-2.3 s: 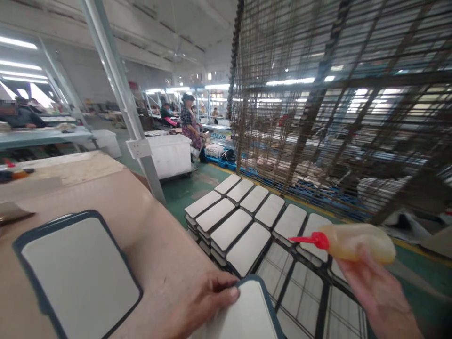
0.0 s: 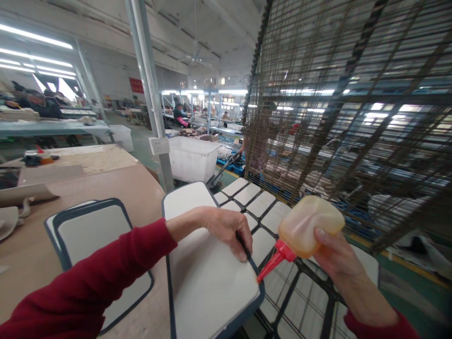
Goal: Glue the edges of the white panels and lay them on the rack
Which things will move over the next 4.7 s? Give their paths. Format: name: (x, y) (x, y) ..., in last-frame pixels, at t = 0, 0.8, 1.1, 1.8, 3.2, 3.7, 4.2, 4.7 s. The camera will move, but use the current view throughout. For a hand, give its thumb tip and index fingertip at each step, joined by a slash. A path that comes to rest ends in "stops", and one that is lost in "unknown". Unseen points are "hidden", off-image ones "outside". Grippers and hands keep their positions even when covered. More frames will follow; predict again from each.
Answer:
glue squeeze bottle with red nozzle: (308, 228) (326, 235) (318, 232) (309, 239) (311, 252) (317, 254) (305, 236) (287, 228)
white panel with dark border: (208, 266) (198, 266) (191, 268) (183, 275) (175, 267) (176, 272) (194, 268) (191, 270)
left hand: (244, 266)/(251, 267) (236, 237)/(228, 236) (233, 236)/(225, 237) (228, 231)/(219, 234) (215, 220)/(212, 224) (209, 210)/(207, 214) (205, 212)/(201, 214) (199, 213)/(193, 217)
right hand: (316, 227)/(311, 217) (327, 236)/(334, 226) (319, 233)/(326, 222) (311, 238)/(317, 220) (310, 254)/(318, 236) (315, 252)/(323, 248) (302, 232)/(314, 228) (286, 224)/(296, 218)

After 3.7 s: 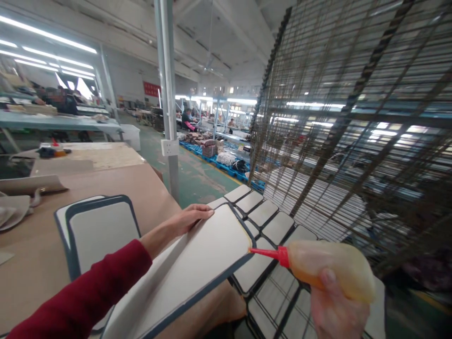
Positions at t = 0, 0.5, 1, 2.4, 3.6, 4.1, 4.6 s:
glue squeeze bottle with red nozzle: (326, 267) (313, 249) (295, 239) (289, 252) (309, 265) (310, 268) (307, 270)
white panel with dark border: (182, 273) (198, 271) (195, 273) (192, 279) (212, 257) (213, 247) (210, 239)
left hand: (218, 214)/(214, 218) (213, 215)/(207, 218) (206, 216)/(200, 220) (210, 209)/(208, 211) (216, 194)/(222, 195) (213, 192)/(219, 193) (208, 189)/(213, 191)
right hand: (324, 265)/(332, 262) (311, 243)/(322, 241) (295, 234)/(304, 230) (289, 251)/(294, 241) (311, 267)/(312, 258) (310, 271)/(314, 247) (307, 272)/(312, 254)

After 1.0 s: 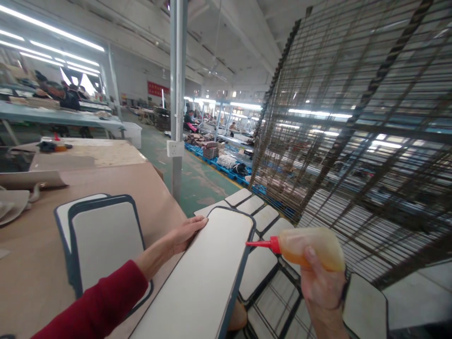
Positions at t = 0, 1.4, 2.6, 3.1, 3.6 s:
glue squeeze bottle with red nozzle: (307, 250) (302, 263) (324, 278) (323, 281) (321, 283)
white panel with dark border: (201, 281) (197, 286) (217, 263) (217, 253) (214, 245)
left hand: (213, 221)/(206, 225) (216, 214)/(214, 215) (222, 198)/(229, 200) (219, 196)/(225, 197) (214, 193)/(219, 195)
right hand: (308, 245)/(315, 240) (304, 263)/(306, 252) (327, 281)/(326, 270) (325, 285)/(327, 259) (323, 286)/(325, 266)

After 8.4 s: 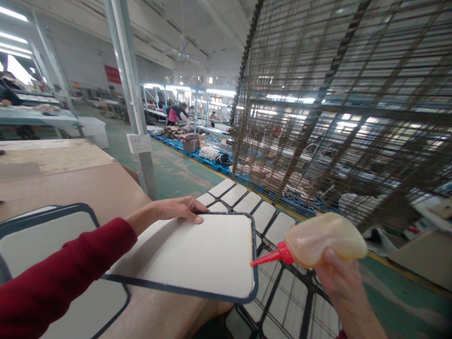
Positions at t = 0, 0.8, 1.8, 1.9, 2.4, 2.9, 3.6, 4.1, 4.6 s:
glue squeeze bottle with red nozzle: (322, 241) (328, 252) (316, 251) (314, 250) (303, 248) (296, 251) (291, 258) (291, 263) (272, 276)
white panel with dark border: (191, 252) (188, 252) (194, 254) (193, 255) (192, 257) (192, 260) (200, 257) (207, 248) (207, 239)
left hand: (206, 224)/(213, 227) (200, 224)/(208, 225) (203, 222)/(208, 224) (202, 222)/(207, 224) (201, 221)/(206, 225) (202, 219)/(204, 226) (206, 213)/(208, 218) (211, 209)/(208, 213) (210, 201)/(205, 206)
right hand: (323, 243)/(325, 219) (327, 252)/(336, 232) (308, 247)/(326, 245) (306, 247)/(325, 245) (297, 245)/(310, 243) (291, 249)/(302, 245) (288, 257)/(296, 251) (285, 266)/(292, 253) (267, 281)/(279, 263)

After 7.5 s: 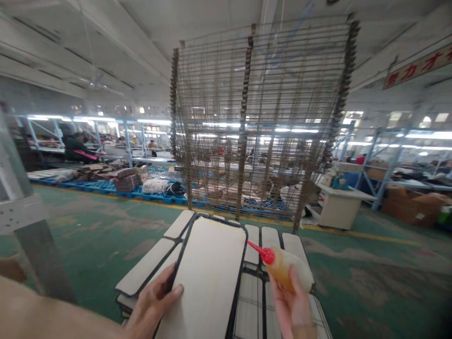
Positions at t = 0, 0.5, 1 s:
glue squeeze bottle with red nozzle: (287, 268) (334, 241) (335, 248)
white panel with dark border: (206, 281) (195, 322) (193, 334)
left hand: (184, 283)/(185, 261) (179, 298)/(195, 276) (174, 306)/(185, 278)
right hand: (293, 263)/(287, 261) (338, 245)/(337, 232) (340, 254)/(333, 239)

